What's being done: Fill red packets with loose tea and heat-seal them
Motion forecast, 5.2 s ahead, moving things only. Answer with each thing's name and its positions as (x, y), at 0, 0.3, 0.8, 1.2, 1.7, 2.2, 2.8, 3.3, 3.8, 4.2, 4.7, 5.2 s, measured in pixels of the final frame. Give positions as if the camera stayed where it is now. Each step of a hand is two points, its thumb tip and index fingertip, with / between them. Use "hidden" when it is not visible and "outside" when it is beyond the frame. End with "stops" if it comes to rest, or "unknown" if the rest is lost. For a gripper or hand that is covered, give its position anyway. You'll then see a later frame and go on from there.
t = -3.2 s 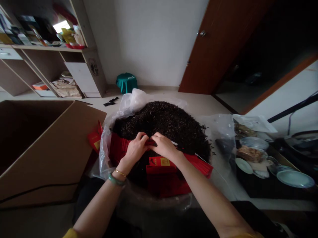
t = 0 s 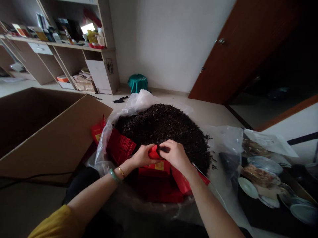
red tea packet with gold label: (154, 153) (150, 148) (150, 154) (153, 154) (154, 156) (152, 153) (154, 161) (154, 158) (153, 158) (153, 161) (150, 160) (151, 158)
black handheld heat sealer: (165, 145) (165, 145) (165, 145) (165, 145) (165, 145) (165, 145) (165, 145) (165, 145) (165, 145) (165, 145) (165, 145) (172, 149)
left hand: (159, 161)/(155, 155) (157, 154)/(155, 147) (157, 161)/(154, 154) (161, 159)/(156, 153) (155, 146)/(157, 149) (152, 145)/(153, 148) (156, 151)/(156, 150) (155, 149)/(154, 149) (155, 149)/(153, 148) (157, 152)/(156, 151) (160, 157)/(159, 156) (160, 157)/(160, 155)
right hand: (160, 150)/(158, 149) (166, 145)/(163, 141) (153, 160)/(154, 158) (156, 156)/(158, 155) (159, 149)/(160, 141) (157, 149)/(161, 148) (157, 151)/(157, 149) (157, 150)/(159, 145) (157, 149)/(159, 152) (157, 151)/(157, 147) (158, 149)/(158, 148) (173, 155)/(174, 146)

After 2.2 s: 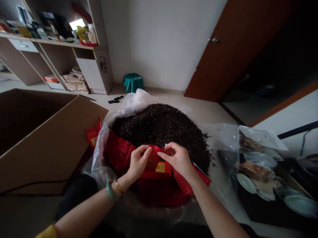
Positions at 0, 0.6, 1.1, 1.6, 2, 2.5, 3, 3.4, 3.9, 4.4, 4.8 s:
red tea packet with gold label: (154, 157) (156, 165) (156, 162) (154, 161) (155, 165) (152, 164) (152, 162) (153, 164) (153, 170) stops
black handheld heat sealer: hidden hidden hidden hidden hidden (168, 147) (173, 150) (176, 145) (163, 158) stops
left hand: (153, 148)/(154, 151) (158, 154)/(157, 153) (157, 152)/(155, 152) (156, 152)/(154, 151) (158, 155)/(157, 154) (162, 160)/(160, 159) (162, 160)/(161, 158) (163, 162)/(161, 162) (164, 168)/(162, 164) stops
right hand: (159, 152)/(162, 150) (158, 154)/(158, 152) (158, 153)/(160, 147) (159, 152)/(161, 155) (158, 154)/(159, 150) (160, 151)/(159, 151) (173, 156)/(174, 147) (176, 150)/(174, 142) (165, 161)/(162, 155) (167, 164)/(163, 153) (166, 160)/(163, 154)

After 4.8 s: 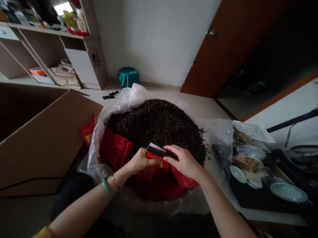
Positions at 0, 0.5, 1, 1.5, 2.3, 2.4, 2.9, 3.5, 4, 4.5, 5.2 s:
red tea packet with gold label: (152, 165) (151, 164) (149, 158) (158, 168) (107, 134) (67, 132) hidden hidden hidden hidden hidden
red tea packet with gold label: (163, 165) (163, 165) (163, 165) (163, 165) (163, 165) (156, 161) (161, 149) (157, 160) (158, 161) (157, 160) (162, 154)
black handheld heat sealer: (162, 152) (161, 153) (170, 146) stops
left hand: (163, 163)/(160, 159) (163, 162)/(160, 158) (156, 147)/(153, 150) (159, 152)/(156, 154) (105, 118)/(108, 123) (81, 112)/(82, 113) (157, 149)/(156, 147) (157, 152)/(158, 150) (157, 152)/(157, 151) (155, 152)/(156, 150) (152, 152)/(157, 149)
right hand: (164, 156)/(161, 150) (164, 156)/(161, 151) (170, 150)/(170, 144) (160, 152)/(161, 156) (161, 157)/(159, 152) (160, 163)/(157, 155) (163, 156)/(162, 155) (163, 152)/(159, 150) (163, 151)/(159, 145) (162, 151)/(160, 147) (156, 156)/(154, 154)

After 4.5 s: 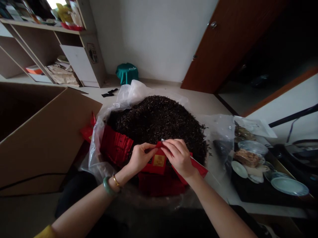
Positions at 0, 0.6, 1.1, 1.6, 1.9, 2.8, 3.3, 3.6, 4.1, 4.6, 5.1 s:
red tea packet with gold label: (159, 159) (164, 152) (170, 151) (171, 151) (168, 151) (167, 153) (161, 151) (151, 144) (151, 150) (148, 150) (141, 152)
pinch of dark loose tea: hidden hidden hidden hidden hidden hidden hidden hidden hidden (154, 157) (163, 141)
left hand: (156, 149)/(157, 148) (153, 149)/(158, 146) (159, 157)/(159, 145) (159, 157)/(161, 146) (156, 155)/(161, 144) (156, 157)/(161, 145) (151, 153)/(156, 143) (146, 146)/(149, 137) (150, 152)/(156, 140) (146, 152)/(150, 143) (144, 146)/(148, 145)
right hand: (164, 148)/(161, 144) (157, 153)/(155, 151) (160, 154)/(154, 152) (159, 150)/(154, 149) (161, 148)/(155, 150) (163, 147)/(151, 149) (167, 142)/(157, 149) (163, 159)/(158, 155) (159, 170)/(149, 157) (160, 167)/(151, 160) (158, 147)/(156, 141)

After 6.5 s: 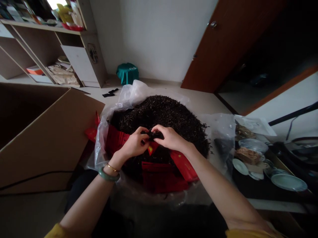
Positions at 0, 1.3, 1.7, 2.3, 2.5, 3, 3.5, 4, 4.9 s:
red tea packet with gold label: (152, 147) (152, 146) (154, 140) (153, 142) (153, 141) (152, 143) (151, 143) (151, 143) (157, 149)
right hand: (155, 139)/(150, 133) (152, 148)/(154, 146) (160, 141)/(158, 140) (158, 136)/(155, 134) (168, 133)/(165, 132) (167, 136)/(165, 137) (162, 145)/(159, 146) (156, 152)/(154, 145) (159, 143)/(160, 143)

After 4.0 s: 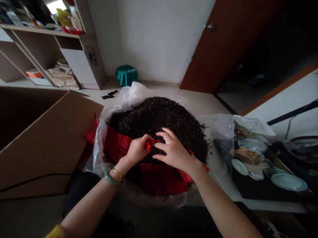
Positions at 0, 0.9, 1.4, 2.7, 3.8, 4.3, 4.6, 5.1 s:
red tea packet with gold label: (150, 145) (156, 151) (157, 156) (156, 159) (156, 159) (154, 155) (156, 157) (158, 159)
black handheld heat sealer: (169, 143) (169, 143) (169, 143) (163, 146) (163, 145) (174, 142) (172, 143) hidden
left hand: (150, 148)/(153, 142) (160, 151)/(157, 146) (164, 149)/(161, 148) (166, 156)/(163, 152) (166, 155)/(163, 153) (160, 142)/(157, 146) (160, 143)/(159, 149) (157, 142)/(154, 149)
right hand: (155, 154)/(153, 147) (158, 144)/(159, 144) (159, 145)/(159, 146) (162, 150)/(159, 143) (163, 149)/(160, 144) (174, 145)/(173, 139) (163, 143)/(163, 139) (161, 144)/(160, 146)

